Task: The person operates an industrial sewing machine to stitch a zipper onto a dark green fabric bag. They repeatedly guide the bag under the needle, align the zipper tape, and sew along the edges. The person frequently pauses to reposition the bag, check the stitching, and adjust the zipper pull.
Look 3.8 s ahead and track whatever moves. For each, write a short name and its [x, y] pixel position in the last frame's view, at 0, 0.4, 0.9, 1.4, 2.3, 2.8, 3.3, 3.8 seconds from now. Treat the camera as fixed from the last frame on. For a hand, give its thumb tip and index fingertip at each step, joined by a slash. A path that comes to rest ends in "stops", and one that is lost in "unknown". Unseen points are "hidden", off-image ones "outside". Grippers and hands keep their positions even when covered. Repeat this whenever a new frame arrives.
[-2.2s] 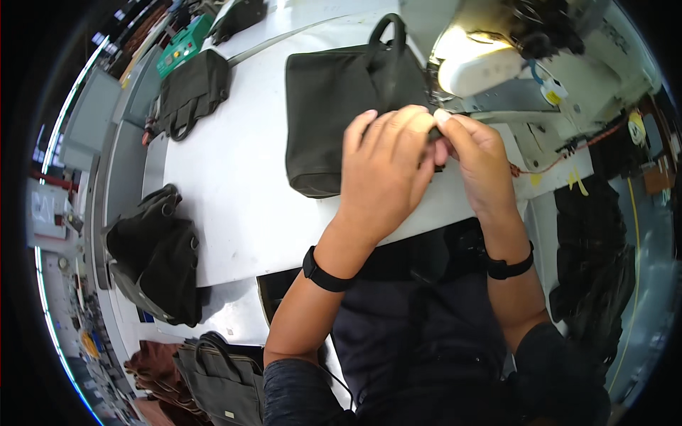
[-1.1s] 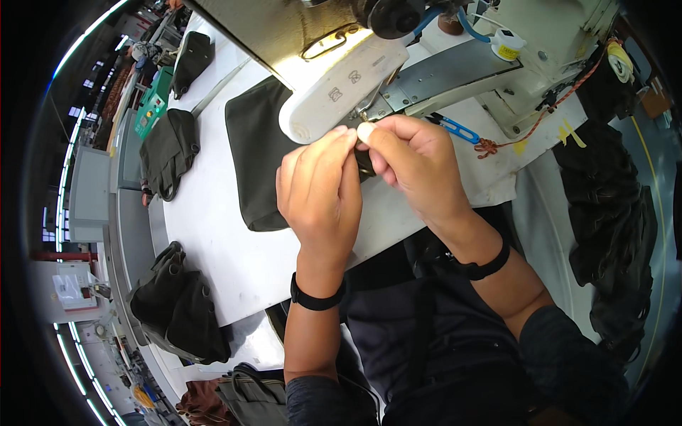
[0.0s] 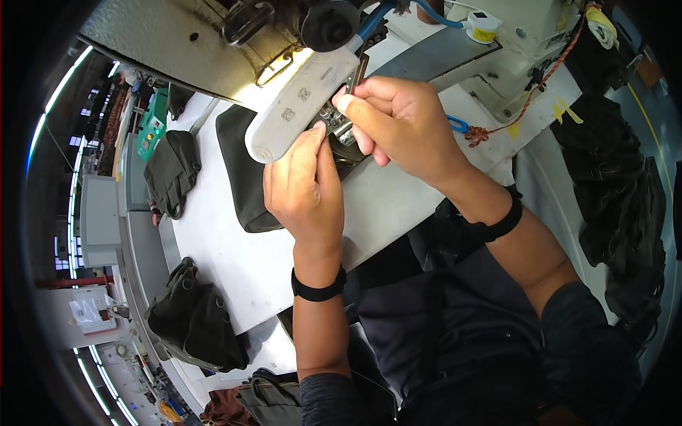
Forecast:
dark green fabric bag with zipper and handles: [272, 170] [267, 171] [267, 169] [291, 155] [349, 231] [350, 238] [364, 237] [365, 234]
left hand: [318, 141]/[319, 129] [320, 139]/[323, 127] [319, 137]/[323, 125] [294, 198]/[277, 178] [311, 135]/[317, 122] [310, 140]/[313, 136] [324, 131]/[327, 129] [337, 136]/[329, 134]
right hand: [344, 101]/[344, 119] [344, 104]/[342, 116] [340, 101]/[342, 116] [349, 103]/[346, 120] [397, 133]/[380, 133] [366, 145]/[341, 147] [370, 144]/[349, 143] [370, 139]/[371, 138]

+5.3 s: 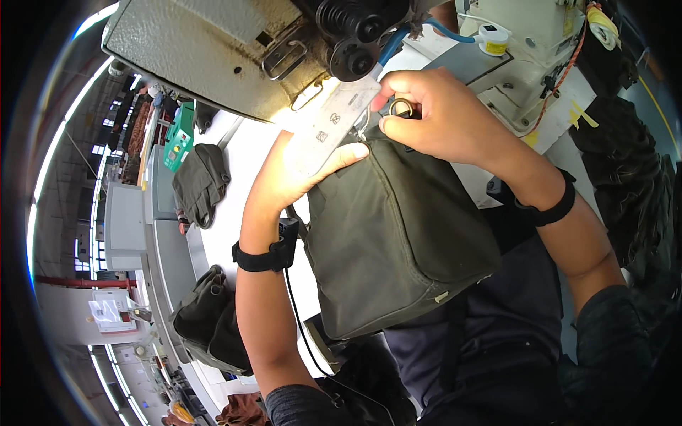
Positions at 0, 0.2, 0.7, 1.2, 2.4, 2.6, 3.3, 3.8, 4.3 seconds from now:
dark green fabric bag with zipper and handles: [396, 229] [395, 229] [318, 216] [321, 194] [311, 206] [308, 198] [311, 197] [310, 194] [308, 201]
left hand: [362, 154]/[350, 118] [362, 150]/[350, 112] [267, 148]/[259, 142] [378, 216]/[353, 163] [360, 225]/[361, 157] [364, 214]/[356, 152] [386, 160]/[361, 140] [366, 175]/[353, 168] [371, 172]/[362, 176]
right hand: [396, 124]/[386, 114] [394, 125]/[386, 115] [379, 189]/[384, 166] [377, 184]/[385, 197] [388, 152]/[382, 175] [387, 143]/[376, 164] [401, 147]/[392, 165] [385, 180]/[375, 180] [388, 169]/[381, 179]

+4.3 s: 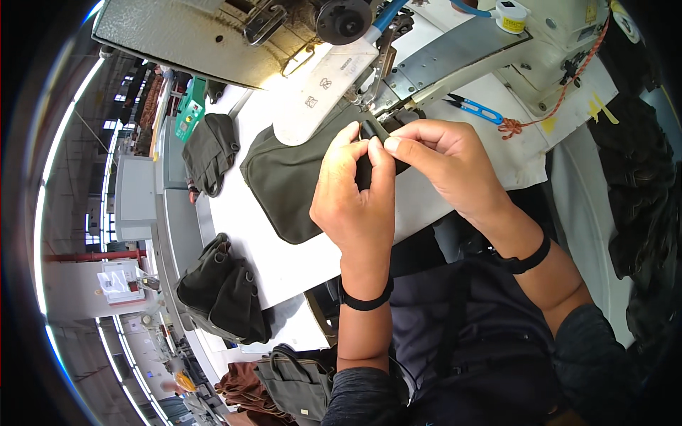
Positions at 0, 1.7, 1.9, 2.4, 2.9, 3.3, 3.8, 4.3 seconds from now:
dark green fabric bag with zipper and handles: [309, 170] [313, 151] [313, 153] [309, 150] [310, 136] [307, 132] [303, 127] [308, 131]
left hand: [376, 143]/[366, 147] [390, 176]/[375, 139] [389, 178]/[373, 138] [383, 178]/[366, 125] [357, 168]/[358, 125] [359, 163]/[365, 120] [352, 156]/[362, 121] [359, 161]/[367, 118]
right hand: [393, 140]/[385, 150] [395, 157]/[379, 138] [396, 159]/[380, 142] [394, 139]/[375, 135] [385, 111]/[384, 128] [384, 101]/[414, 135] [390, 66]/[365, 79] [392, 93]/[406, 86]

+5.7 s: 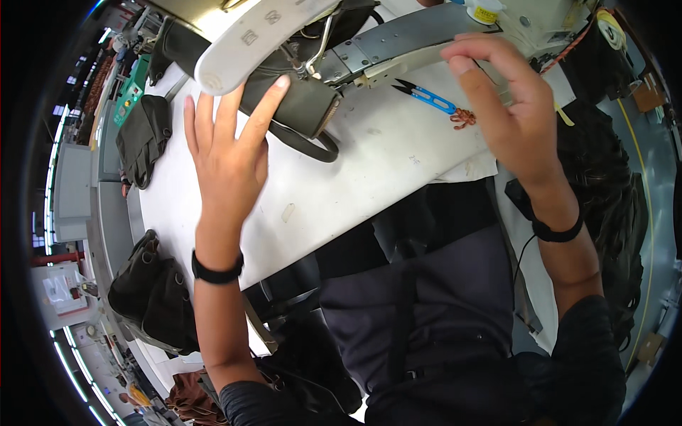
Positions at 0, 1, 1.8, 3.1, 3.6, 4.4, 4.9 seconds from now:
dark green fabric bag with zipper and handles: [256, 85] [300, 72] [312, 66] [304, 67] [306, 58] [304, 62] [293, 60]
left hand: [252, 130]/[285, 86] [309, 117]/[308, 98] [307, 129]/[312, 109] [302, 106]/[304, 92] [296, 104]/[300, 92] [299, 105]/[301, 90] [287, 102]/[292, 85]
right hand: [458, 66]/[453, 55] [348, 57]/[363, 56] [339, 102]/[320, 116] [328, 95]/[321, 112] [336, 148]/[337, 167] [338, 152]/[350, 170] [339, 56]/[342, 76]

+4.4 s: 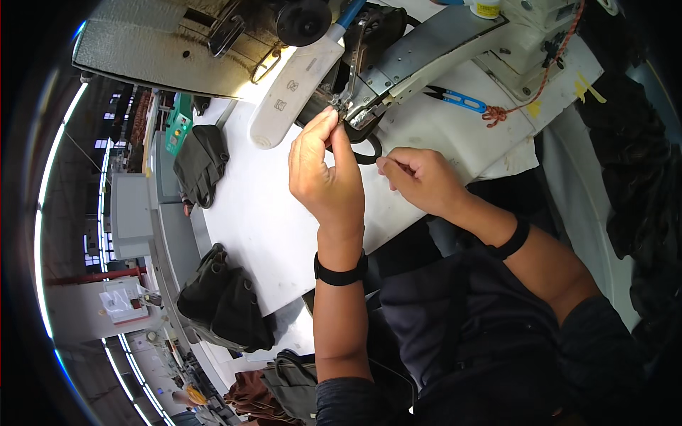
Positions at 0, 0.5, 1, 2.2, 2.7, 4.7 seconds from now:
dark green fabric bag with zipper and handles: [332, 91] [323, 90] [329, 95] [275, 109] [268, 146] [359, 226]
left hand: [337, 128]/[336, 116] [326, 127]/[327, 113] [330, 122]/[332, 112] [320, 155]/[318, 119] [328, 182]/[306, 136] [332, 114]/[337, 99]
right hand: [381, 163]/[396, 177] [359, 84]/[367, 100] [346, 81]/[370, 100] [352, 77]/[365, 95] [362, 91]/[372, 102] unknown

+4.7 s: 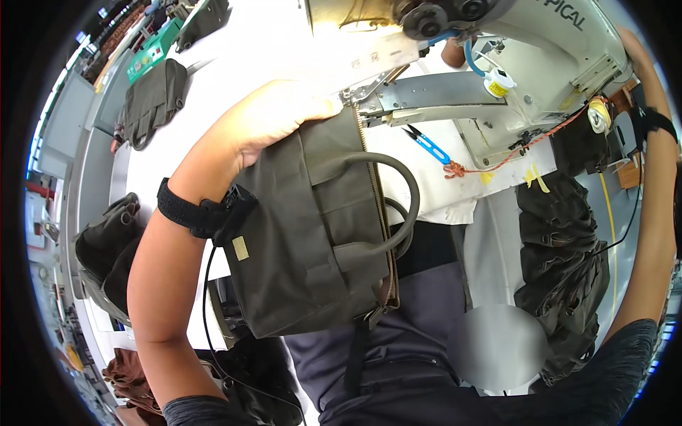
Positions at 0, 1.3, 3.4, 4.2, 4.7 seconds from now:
dark green fabric bag with zipper and handles: [309, 224] [318, 222] [317, 224] [323, 225] [317, 224]
left hand: [336, 107]/[343, 97] [336, 107]/[339, 103] [323, 105]/[324, 90] [326, 115]/[317, 111] [335, 114]/[337, 111]
right hand: [614, 18]/[607, 22] [636, 73]/[621, 73] [631, 71]/[621, 62] [371, 195]/[359, 212] [372, 198]/[371, 219]

